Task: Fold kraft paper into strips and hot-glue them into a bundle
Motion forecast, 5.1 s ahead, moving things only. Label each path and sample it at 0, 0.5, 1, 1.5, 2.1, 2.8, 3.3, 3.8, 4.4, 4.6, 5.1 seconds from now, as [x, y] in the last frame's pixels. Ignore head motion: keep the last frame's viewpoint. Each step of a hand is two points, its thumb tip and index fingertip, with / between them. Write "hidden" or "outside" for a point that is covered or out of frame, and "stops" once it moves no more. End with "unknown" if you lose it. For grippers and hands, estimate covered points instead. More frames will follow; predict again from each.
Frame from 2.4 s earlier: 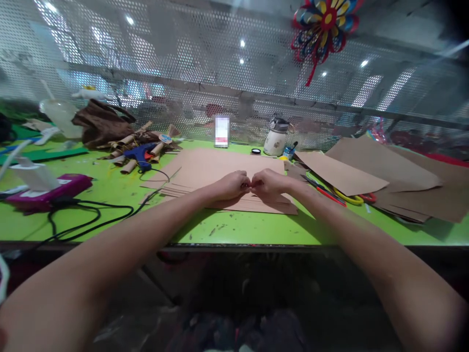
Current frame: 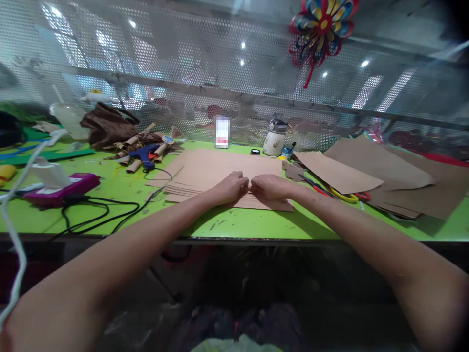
pleated kraft paper strip: [249, 190] [251, 189] [251, 190] [259, 192] [256, 192] [258, 184] [257, 182] [258, 178] [259, 172] [260, 172] [256, 176]
left hand: [248, 188]/[247, 190] [245, 191]/[249, 191] [245, 191]/[245, 194] [257, 190]/[252, 196] [258, 189]/[252, 194] [255, 186]/[256, 187] [259, 180]/[256, 192] [258, 181]/[251, 190] [250, 175]/[253, 180] [251, 177]/[256, 174] [258, 177]/[254, 186]
right hand: [258, 192]/[257, 192] [263, 195]/[262, 194] [258, 195]/[260, 195] [265, 191]/[265, 194] [260, 193]/[255, 193] [264, 178]/[260, 184] [262, 177]/[262, 180] [265, 171]/[268, 176] [271, 164]/[274, 170] [272, 163]/[274, 170] [262, 170]/[267, 176]

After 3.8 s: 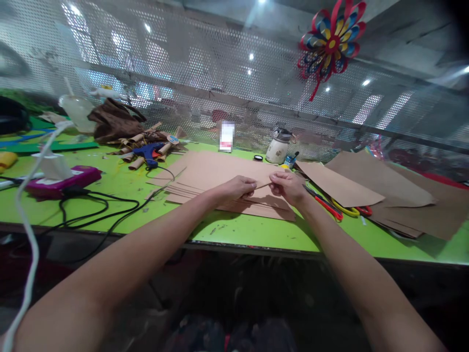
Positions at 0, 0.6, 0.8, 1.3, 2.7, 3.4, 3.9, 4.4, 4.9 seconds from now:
pleated kraft paper strip: [262, 185] [263, 179] [265, 178] [261, 183] [258, 182] [254, 191] [252, 193] stops
left hand: [262, 187]/[255, 196] [254, 181]/[257, 186] [255, 183]/[260, 181] [263, 184]/[257, 193] [266, 190]/[264, 184] [256, 194]/[254, 195] stops
right hand: [270, 178]/[272, 183] [276, 172]/[278, 177] [277, 171]/[279, 177] [267, 177]/[271, 184] [259, 181]/[255, 180] [252, 195]/[253, 197] [255, 195]/[252, 196] [255, 196]/[253, 198] [257, 195]/[256, 200]

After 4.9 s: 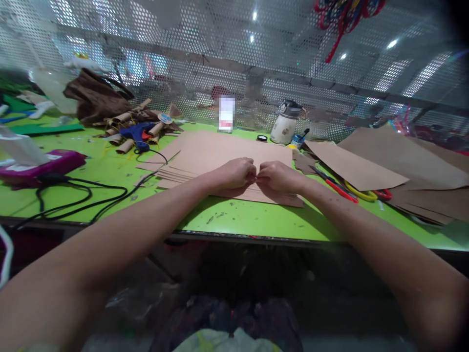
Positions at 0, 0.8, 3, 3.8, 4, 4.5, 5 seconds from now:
left hand: [255, 178]/[254, 181] [256, 180]/[251, 184] [250, 176]/[250, 179] [243, 176]/[247, 180] [242, 172]/[248, 171] [252, 176]/[250, 181] [250, 180]/[247, 185]
right hand: [259, 179]/[258, 184] [265, 180]/[263, 183] [265, 180]/[264, 182] [266, 182]/[264, 183] [269, 182]/[266, 184] [258, 178]/[260, 180] [261, 183]/[264, 183]

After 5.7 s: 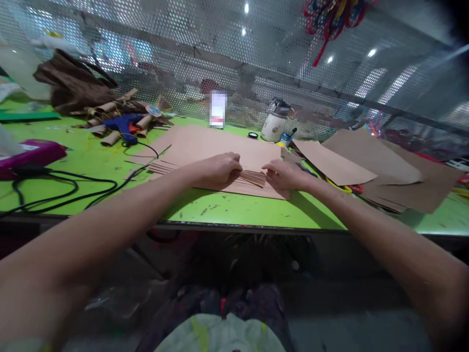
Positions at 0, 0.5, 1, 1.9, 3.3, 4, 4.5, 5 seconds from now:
pleated kraft paper strip: [249, 174] [237, 167] [237, 162] [246, 171] [251, 165] stops
left hand: [238, 175]/[235, 180] [228, 168]/[234, 170] [230, 167]/[233, 171] [247, 175]/[240, 175] [257, 164]/[249, 172] [258, 168]/[252, 179] [253, 176]/[250, 183] [254, 176]/[259, 177]
right hand: [269, 176]/[262, 173] [248, 178]/[242, 158] [248, 165]/[242, 159] [248, 173]/[249, 176] [258, 160]/[261, 158] [258, 163]/[256, 165] [263, 161]/[257, 164] [266, 158]/[262, 161]

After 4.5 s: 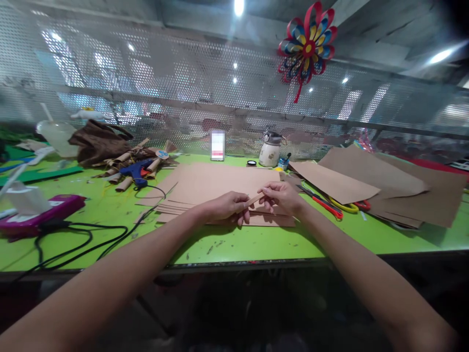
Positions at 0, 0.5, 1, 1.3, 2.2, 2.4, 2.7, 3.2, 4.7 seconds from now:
left hand: [256, 206]/[254, 214] [257, 208]/[262, 207] [258, 200]/[260, 204] [257, 206]/[266, 202] [257, 200]/[247, 210] [256, 200]/[248, 208] [257, 206]/[255, 213] [251, 212]/[246, 207] [246, 203]/[247, 208]
right hand: [264, 191]/[259, 193] [266, 187]/[263, 191] [269, 184]/[265, 186] [270, 184]/[266, 186] [258, 202]/[256, 200] [259, 198]/[255, 200] [263, 200]/[261, 204] [258, 205]/[258, 208] [263, 203]/[260, 208]

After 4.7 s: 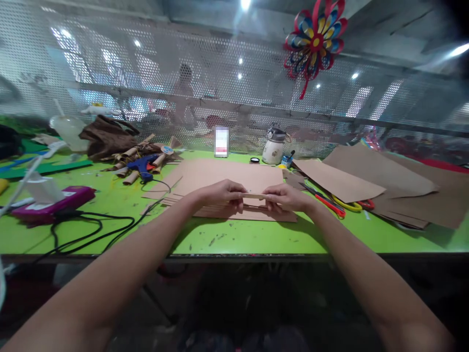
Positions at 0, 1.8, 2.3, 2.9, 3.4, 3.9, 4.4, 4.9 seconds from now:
pleated kraft paper strip: [254, 197] [244, 185] [240, 192] [246, 200] [246, 202] stops
right hand: [265, 199]/[261, 204] [247, 195]/[245, 192] [251, 193]/[252, 202] [259, 183]/[256, 182] [261, 184]/[257, 184] stops

